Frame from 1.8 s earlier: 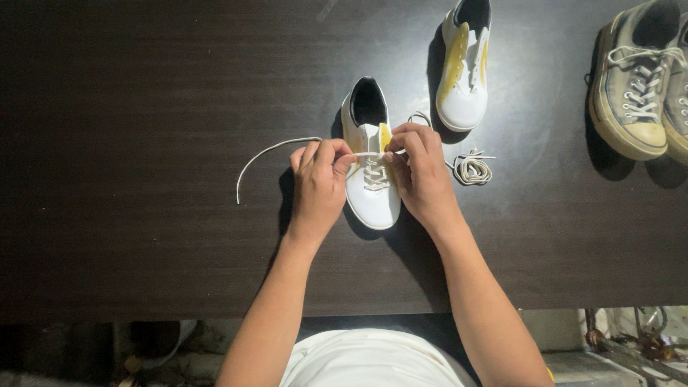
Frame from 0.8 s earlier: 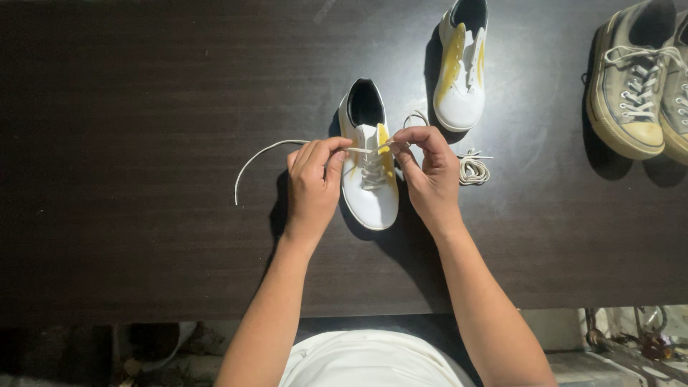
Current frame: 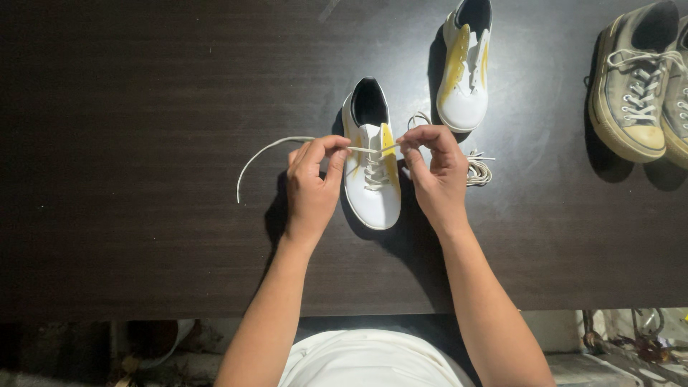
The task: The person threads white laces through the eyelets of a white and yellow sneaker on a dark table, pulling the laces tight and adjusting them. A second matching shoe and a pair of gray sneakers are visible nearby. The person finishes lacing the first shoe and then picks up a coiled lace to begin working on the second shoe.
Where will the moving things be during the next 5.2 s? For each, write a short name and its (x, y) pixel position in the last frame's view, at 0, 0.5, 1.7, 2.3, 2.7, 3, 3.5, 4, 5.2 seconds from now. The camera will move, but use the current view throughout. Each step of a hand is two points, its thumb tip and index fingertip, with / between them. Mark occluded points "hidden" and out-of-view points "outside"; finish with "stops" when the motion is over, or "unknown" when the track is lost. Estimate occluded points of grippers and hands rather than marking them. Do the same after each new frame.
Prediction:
left hand: (347, 150)/(346, 144) (353, 168)/(362, 149) (352, 155)/(344, 141) (357, 162)/(352, 140) (364, 169)/(363, 143) (372, 174)/(362, 146) (374, 181)/(371, 173) (357, 160)/(347, 158) (350, 160)/(344, 160)
right hand: (406, 148)/(409, 138) (392, 168)/(390, 154) (390, 165)/(387, 148) (388, 172)/(385, 154) (388, 171)/(385, 151) (384, 160)/(390, 143) (399, 151)/(401, 147) (441, 139)/(452, 123) (447, 128)/(441, 133)

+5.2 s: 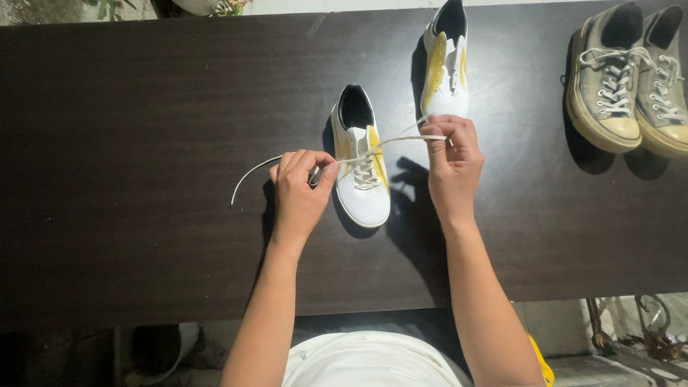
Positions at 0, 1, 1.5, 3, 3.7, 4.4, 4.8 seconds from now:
left hand: (338, 166)/(333, 165) (342, 174)/(333, 161) (337, 155)/(334, 153) (254, 157)/(237, 157) (256, 152)/(270, 147) (311, 144)/(300, 128) (356, 138)/(354, 129)
right hand: (429, 130)/(424, 136) (427, 157)/(416, 141) (421, 142)/(420, 141) (408, 158)/(413, 156) (407, 153)/(407, 147) (391, 146)/(387, 149) (390, 147)/(387, 145)

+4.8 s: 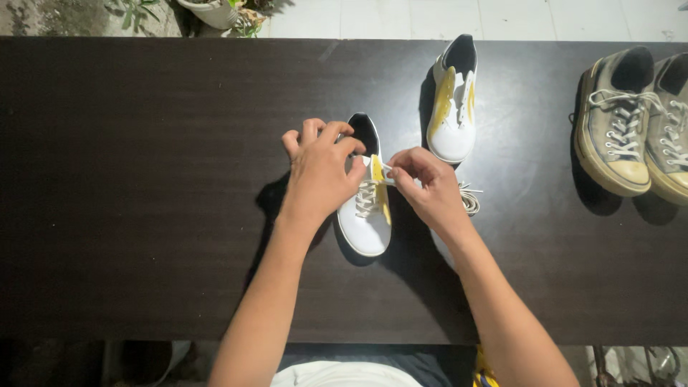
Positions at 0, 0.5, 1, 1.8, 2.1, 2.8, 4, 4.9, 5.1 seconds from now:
left hand: (361, 161)/(361, 152) (362, 168)/(373, 155) (372, 165)/(367, 159) (355, 181)/(366, 175) (361, 181)/(371, 177) (361, 179)/(377, 166) (367, 170)/(372, 175) (384, 176)/(379, 170) (383, 173)/(377, 171)
right hand: (395, 171)/(391, 169) (391, 176)/(390, 171) (395, 182)/(396, 180) (390, 176)/(390, 174) (391, 178)/(389, 175) (394, 182)/(390, 173) (383, 178)/(387, 169) (386, 170)/(386, 163) (387, 171)/(386, 163)

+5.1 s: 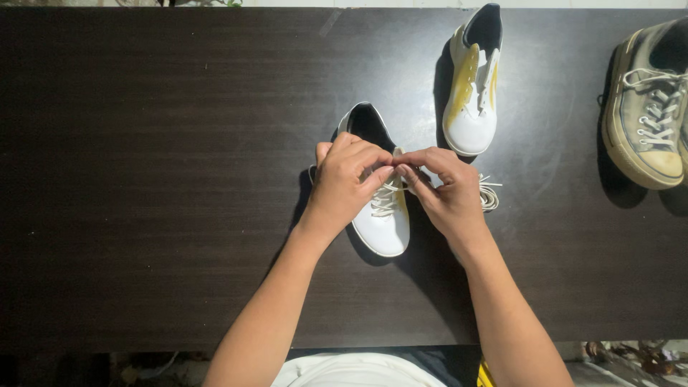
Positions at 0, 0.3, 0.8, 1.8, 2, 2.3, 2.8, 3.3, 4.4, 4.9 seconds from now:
white shoelace: (387, 189) (386, 190) (383, 187) (387, 182) (387, 182) (377, 182) (385, 167) (378, 177) (353, 174) (360, 176)
white and yellow sneaker: (377, 181) (376, 181) (376, 181) (373, 180) (373, 180) (373, 180) (373, 180) (373, 180) (365, 174) (373, 174)
left hand: (394, 170)/(387, 167) (395, 170)/(390, 166) (361, 152)/(368, 151) (391, 182)/(396, 153) (395, 172)/(395, 164) (383, 154)/(385, 151) (384, 170)/(401, 158) (380, 148)/(384, 141) (320, 187)/(293, 174) (309, 187)/(304, 189)
right hand: (398, 169)/(398, 159) (398, 169)/(399, 153) (398, 180)/(393, 159) (408, 166)/(414, 160) (406, 168)/(409, 161) (390, 170)/(387, 150) (407, 160)/(411, 153) (411, 159)/(405, 142) (368, 191)/(365, 171) (371, 181)/(371, 164)

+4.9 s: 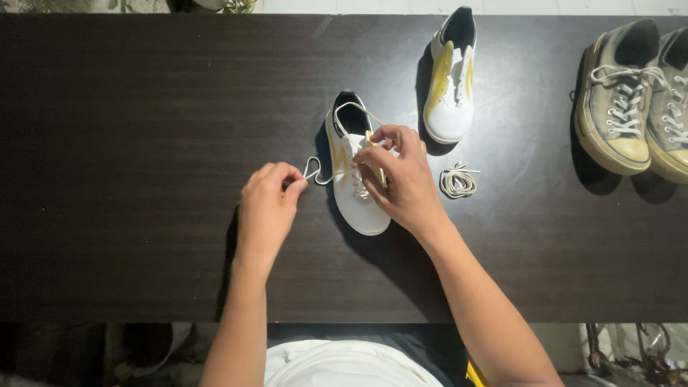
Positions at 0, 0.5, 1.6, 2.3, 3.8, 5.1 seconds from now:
white shoelace: (349, 172) (354, 168) (355, 168) (357, 169) (361, 167) (366, 163)
left hand: (302, 182)/(298, 184) (335, 156)/(336, 153) (339, 164)/(334, 168) (349, 163)/(345, 161) (341, 160)/(355, 154) (338, 157)/(354, 151)
right hand: (357, 172)/(355, 155) (370, 169)/(361, 153) (363, 169)/(356, 156) (360, 163)/(361, 155) (372, 156)/(375, 147) (388, 150)/(390, 139)

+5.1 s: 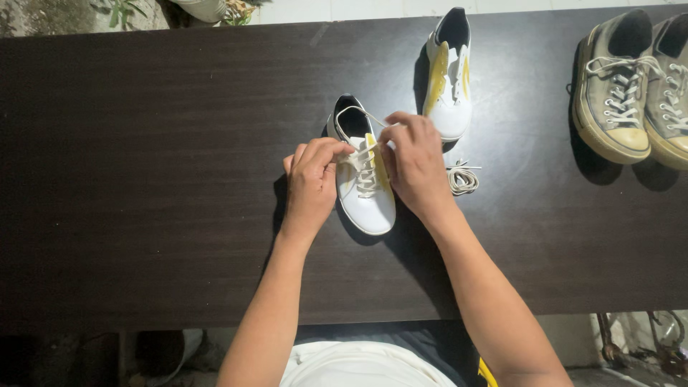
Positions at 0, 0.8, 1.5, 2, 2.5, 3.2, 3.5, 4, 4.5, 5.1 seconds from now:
left hand: (336, 157)/(351, 150) (343, 159)/(353, 148) (340, 159)/(352, 150) (355, 131)/(334, 126) (350, 116)/(351, 121) (214, 130)/(231, 130) (171, 141)/(189, 136) (176, 143)/(190, 135) (328, 158)/(329, 153) (340, 157)/(340, 157)
right hand: (385, 148)/(386, 137) (375, 155)/(373, 143) (386, 144)/(385, 138) (389, 144)/(386, 135) (386, 146)/(384, 123) (451, 112)/(452, 91) (503, 99)/(500, 80) (534, 93)/(532, 83) (429, 140)/(422, 130) (392, 149)/(396, 143)

